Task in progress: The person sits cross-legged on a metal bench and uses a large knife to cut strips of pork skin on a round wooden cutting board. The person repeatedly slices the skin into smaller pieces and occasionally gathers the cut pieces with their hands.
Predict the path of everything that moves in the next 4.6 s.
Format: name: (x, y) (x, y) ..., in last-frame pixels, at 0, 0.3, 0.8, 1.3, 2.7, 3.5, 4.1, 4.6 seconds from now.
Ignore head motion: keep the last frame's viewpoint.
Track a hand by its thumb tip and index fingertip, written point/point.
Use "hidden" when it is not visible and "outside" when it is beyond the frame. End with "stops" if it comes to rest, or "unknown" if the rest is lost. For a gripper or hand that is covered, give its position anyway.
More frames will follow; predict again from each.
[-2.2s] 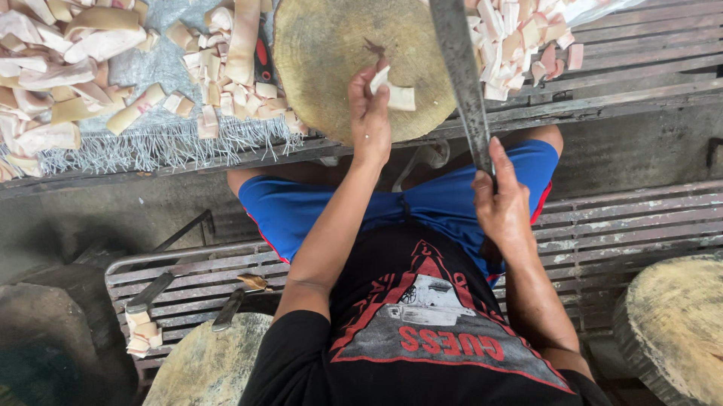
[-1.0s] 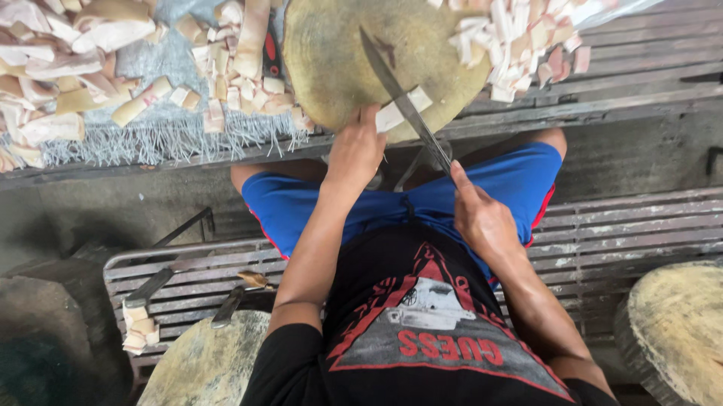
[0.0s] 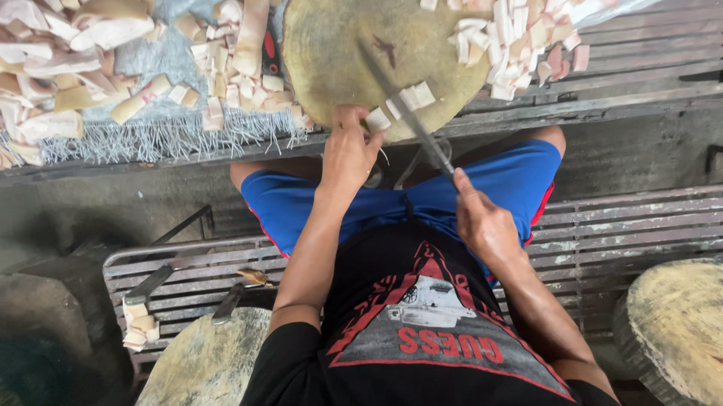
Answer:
large knife: (411, 120) (394, 147) (464, 43) (452, 9) outside (314, 2) (383, 36) (409, 67)
pale pink pork skin strip: hidden hidden hidden hidden (200, 32) (201, 13) (296, 33) (344, 14)
curved thick pork skin strip: hidden hidden hidden hidden hidden (239, 48) (276, 25) (310, 47)
long flat tan pork skin strip: (251, 34) (251, 34) (251, 34) (251, 34) (251, 34) outside (325, 8) (325, 8)
left hand: (379, 133)/(362, 115) (396, 166)/(395, 162) (405, 112)/(373, 75) (317, 48)/(287, 18) (233, 32)/(234, 44) (213, 42)/(216, 25) (288, 39)/(267, 29) (345, 21)/(340, 9)
right hand: (460, 201)/(460, 171) (470, 209)/(462, 179) (484, 120)/(488, 82) (478, 108)/(485, 70) (293, 47)/(284, 31) outside (408, 93)/(427, 58) (428, 132)/(444, 104)

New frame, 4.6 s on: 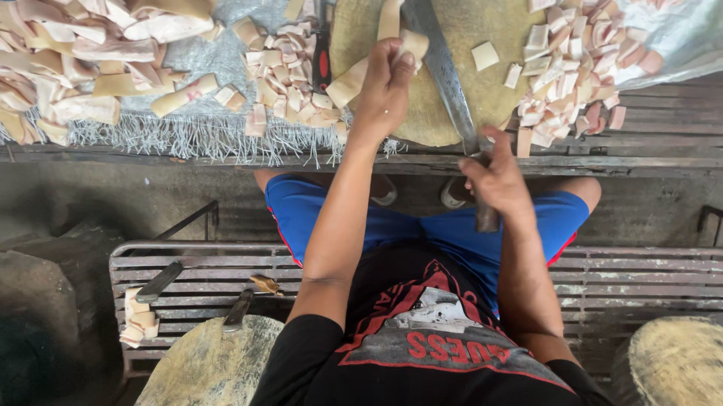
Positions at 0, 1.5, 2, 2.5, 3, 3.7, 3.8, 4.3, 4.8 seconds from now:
large knife: (454, 99) (567, 115) (525, 108) (478, 117) (458, 114) (469, 135) (456, 153) (516, 109) (583, 119)
pale pink pork skin strip: (411, 47) (446, 117) (447, 114) (455, 113) (455, 108) (469, 109) (469, 109) hidden hidden
curved thick pork skin strip: (354, 78) (354, 78) (354, 78) (354, 78) (354, 78) (381, 62) (381, 67) (454, 71) (446, 117)
left hand: (408, 53)/(403, 42) (406, 139)/(411, 110) (415, 132)/(421, 105) (428, 127)/(433, 100) (431, 125)/(433, 98) (357, 95)/(342, 57) (360, 92)/(349, 67) (428, 105)/(449, 86) (415, 144)/(430, 113)
right hand: (466, 162)/(482, 137) (529, 198)/(559, 172) (512, 201)/(528, 170) (501, 202)/(513, 170) (492, 210)/(500, 183) (505, 232)/(513, 198) (505, 233)/(511, 199) (528, 186)/(540, 153) (540, 203)/(566, 179)

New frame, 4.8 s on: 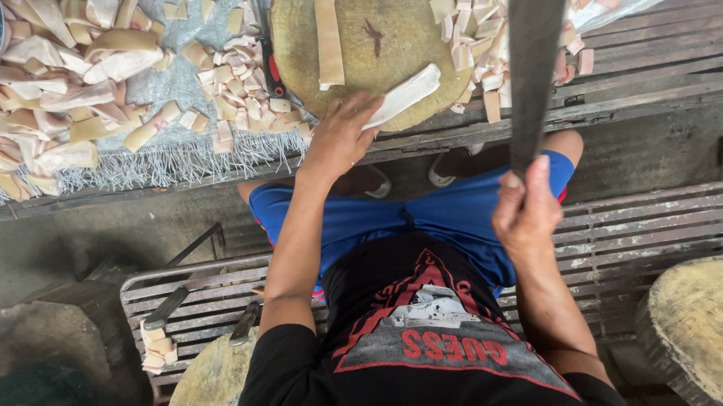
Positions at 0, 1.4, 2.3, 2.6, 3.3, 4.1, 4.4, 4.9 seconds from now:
large knife: (532, 79) (469, 88) (459, 99) (428, 106) (452, 84) (459, 93) (414, 92) (408, 101)
long flat tan pork skin strip: (329, 43) (329, 43) (329, 43) (325, 46) (377, 51) (385, 103) stops
left hand: (372, 131)/(380, 97) (376, 127)/(371, 120) (385, 118)/(377, 111) (362, 110)/(359, 98) (360, 85)/(363, 70) (375, 121)/(371, 98) (379, 118)/(374, 97) (385, 114)/(380, 92)
right hand: (505, 174)/(523, 145) (475, 184)/(484, 151) (472, 192)/(477, 161) (466, 197)/(472, 165) (482, 168)/(488, 132) (483, 185)/(494, 153) (468, 182)/(469, 147) (462, 185)/(462, 151)

